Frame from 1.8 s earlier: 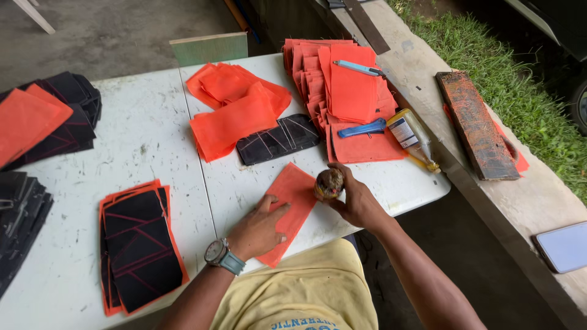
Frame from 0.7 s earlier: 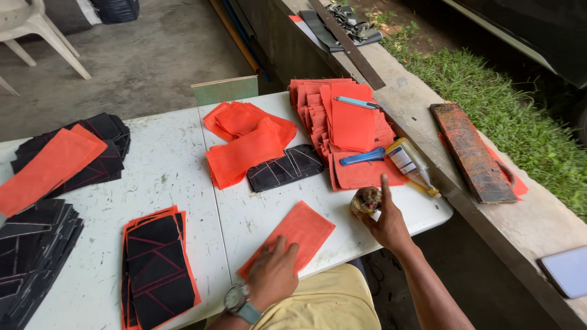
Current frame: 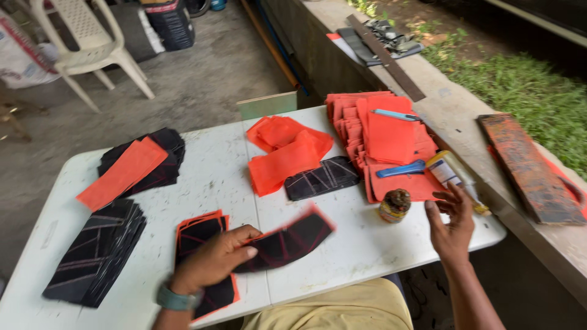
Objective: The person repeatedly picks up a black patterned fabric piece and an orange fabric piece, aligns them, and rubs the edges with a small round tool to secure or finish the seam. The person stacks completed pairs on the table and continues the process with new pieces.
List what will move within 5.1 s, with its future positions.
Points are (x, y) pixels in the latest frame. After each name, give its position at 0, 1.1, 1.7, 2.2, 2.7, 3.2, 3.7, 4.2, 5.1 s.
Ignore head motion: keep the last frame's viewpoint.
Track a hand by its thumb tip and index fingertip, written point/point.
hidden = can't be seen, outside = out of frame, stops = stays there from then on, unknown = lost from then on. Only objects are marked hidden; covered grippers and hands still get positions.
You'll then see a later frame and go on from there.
black patterned panel with orange backing: (280, 242) (199, 266) (195, 259) stops
black patterned fabric panel: (322, 179) (308, 188) (311, 183) (327, 189) (321, 235) (312, 225) stops
orange fabric piece: (284, 165) (284, 165) (284, 165) (284, 165) (284, 165) (277, 156) (273, 158) (272, 157) (272, 162)
left hand: (260, 253)/(271, 242) (226, 285)/(191, 246) (238, 262)/(208, 234) (261, 206)/(251, 193) (254, 181)/(237, 171) (245, 176)/(233, 170) (244, 179)/(234, 176) (252, 173)/(240, 168) (276, 186)/(268, 169)
right hand: (427, 204)/(450, 185) (306, 200)/(307, 198) (332, 170)/(329, 171) (352, 189)/(351, 188) (294, 216)/(298, 198) (256, 198)/(258, 174) (260, 189)/(262, 177) (263, 196)/(265, 173) (280, 158)/(280, 160)

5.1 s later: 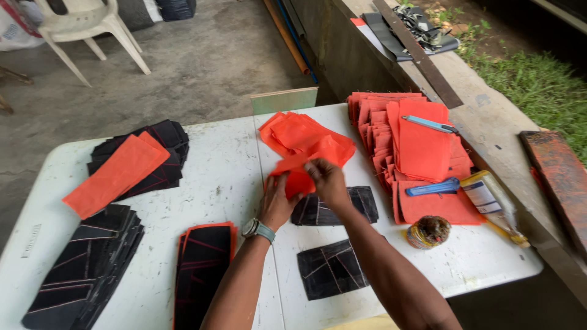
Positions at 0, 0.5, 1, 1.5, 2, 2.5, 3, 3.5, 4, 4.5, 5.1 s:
orange fabric piece: (299, 171) (295, 171) (332, 128) (375, 245) (352, 281) (342, 270) (346, 255) (345, 257) (346, 257) (350, 255) (342, 262)
left hand: (298, 195)/(289, 175) (299, 194)/(291, 167) (299, 188)/(292, 179) (355, 245)/(320, 181) (323, 290)/(327, 270) (311, 276)/(306, 248) (314, 273)/(293, 230) (310, 276)/(292, 231) (311, 278)/(304, 237) (347, 296)/(344, 267) (322, 318)/(312, 286)
right hand: (306, 166)/(305, 167) (300, 200)/(291, 161) (357, 117)/(356, 99) (361, 224)/(350, 201) (393, 251)/(387, 249) (402, 257)/(401, 246) (398, 259)/(406, 246) (395, 262)/(406, 246) (397, 265)/(402, 244) (372, 308)/(361, 273) (394, 303)/(386, 270)

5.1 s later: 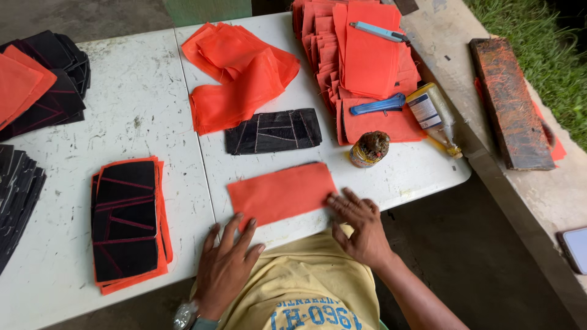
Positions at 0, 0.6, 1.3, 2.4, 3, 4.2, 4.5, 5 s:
orange fabric piece: (282, 193) (278, 206) (281, 216) (280, 198) (281, 195) (279, 189) stops
left hand: (261, 249)/(251, 220) (225, 232)/(218, 209) (274, 202)/(274, 172) (253, 193)/(253, 175) (267, 183)/(259, 180) (264, 181)/(255, 172) (262, 182)/(253, 173) (242, 177)/(236, 164)
right hand: (333, 228)/(327, 198) (355, 212)/(343, 193) (318, 184)/(311, 169) (318, 181)/(320, 157) (309, 174)/(315, 169) (310, 166)/(313, 160) (323, 156)/(321, 152) (284, 205)/(268, 179)

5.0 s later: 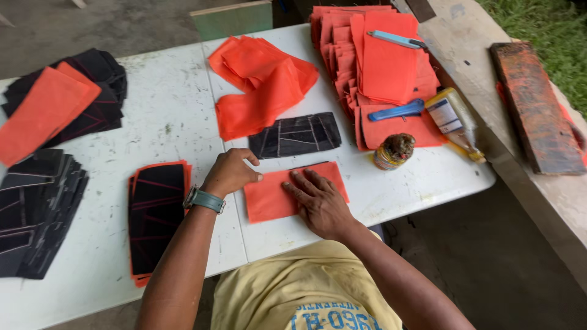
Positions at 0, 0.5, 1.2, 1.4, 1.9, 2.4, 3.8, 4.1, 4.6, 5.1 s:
small round jar with brown crusted top: (394, 151) (394, 151) (394, 151) (394, 151) (394, 151) (386, 155) (357, 157) (349, 187) (332, 171) (355, 199)
orange fabric piece: (295, 192) (293, 194) (290, 193) (292, 193) (291, 189) (308, 191) (311, 192) (297, 197) (298, 200) (298, 194)
left hand: (261, 180)/(256, 168) (258, 183)/(248, 169) (271, 196)/(274, 187) (272, 198)/(272, 175) (288, 212)/(262, 175) (281, 206)/(283, 188) (268, 207)/(293, 193) (302, 210)/(303, 195) (310, 210)/(312, 188) (306, 210)/(313, 187)
right hand: (301, 207)/(287, 182) (292, 215)/(272, 193) (290, 216)/(276, 191) (289, 205)/(289, 174) (339, 196)/(355, 166) (372, 171)/(402, 135) (350, 171)/(363, 141) (344, 203)/(362, 164) (338, 174)/(343, 141) (351, 208)/(360, 165)

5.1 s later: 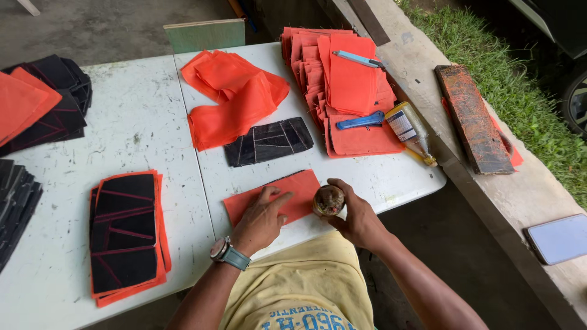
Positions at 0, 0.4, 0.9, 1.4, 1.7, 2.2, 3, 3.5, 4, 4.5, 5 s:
small round jar with brown crusted top: (328, 202) (327, 199) (273, 231) (269, 221) (267, 242) (322, 178) (302, 202) (307, 179) (321, 201) (366, 184) (366, 164)
orange fabric piece: (273, 201) (268, 209) (274, 202) (276, 201) (276, 204) (273, 203) (264, 204) (266, 203) (262, 204) (274, 235) (252, 218)
left hand: (283, 215)/(287, 192) (263, 220)/(279, 215) (246, 218)/(259, 196) (246, 224)/(260, 200) (244, 230)/(260, 198) (245, 232)/(261, 203) (266, 224)/(265, 200) (272, 221)/(275, 189) (272, 223)/(274, 193) (281, 268)/(284, 219) (229, 219)/(232, 202)
right hand: (324, 209)/(331, 169) (322, 215)/(328, 174) (276, 252)/(277, 210) (279, 224)/(271, 198) (281, 244)/(271, 214) (311, 203)/(319, 175) (309, 208)/(316, 172) (306, 190)/(308, 157) (316, 214)/(324, 175) (360, 202)/(377, 163) (355, 181)/(392, 144)

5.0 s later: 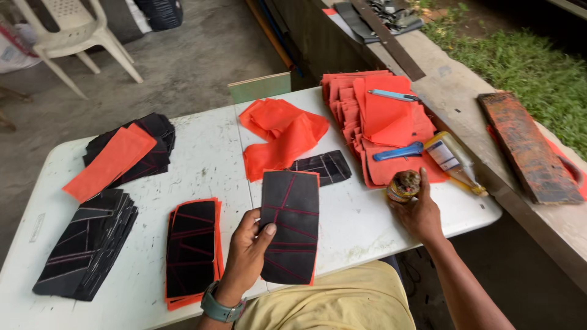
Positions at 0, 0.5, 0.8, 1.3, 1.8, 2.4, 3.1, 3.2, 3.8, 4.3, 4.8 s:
black patterned fabric panel: (290, 226) (158, 235) (191, 252) (187, 231) stops
orange fabric piece: (292, 226) (157, 235) (194, 251) hidden hidden hidden hidden hidden hidden hidden hidden
black patterned fabric panel: (318, 168) (318, 168) (318, 168) (323, 164) (304, 138) (297, 166) (308, 224) stops
orange fabric piece: (278, 148) (278, 148) (278, 148) (278, 148) (278, 148) (278, 148) (278, 148) (278, 148) (292, 128) (293, 129) (277, 130)
left hand: (273, 225)/(276, 212) (190, 243)/(192, 246) (222, 232)/(239, 214) (311, 168)/(307, 169) (274, 131)/(273, 140) (279, 162)/(275, 167) (301, 215)/(296, 217) (275, 181)/(274, 179) (296, 128)/(294, 126) (304, 115)/(295, 128) (236, 124)/(233, 119)
right hand: (393, 203)/(428, 167) (391, 201)/(425, 167) (388, 202)/(423, 167) (401, 201)/(431, 177) (318, 200)/(323, 173) (339, 168)/(339, 147) (345, 190)/(341, 174) (336, 187)/(334, 175) (318, 123)/(325, 112) (313, 124)/(313, 110) (337, 131)/(336, 121)

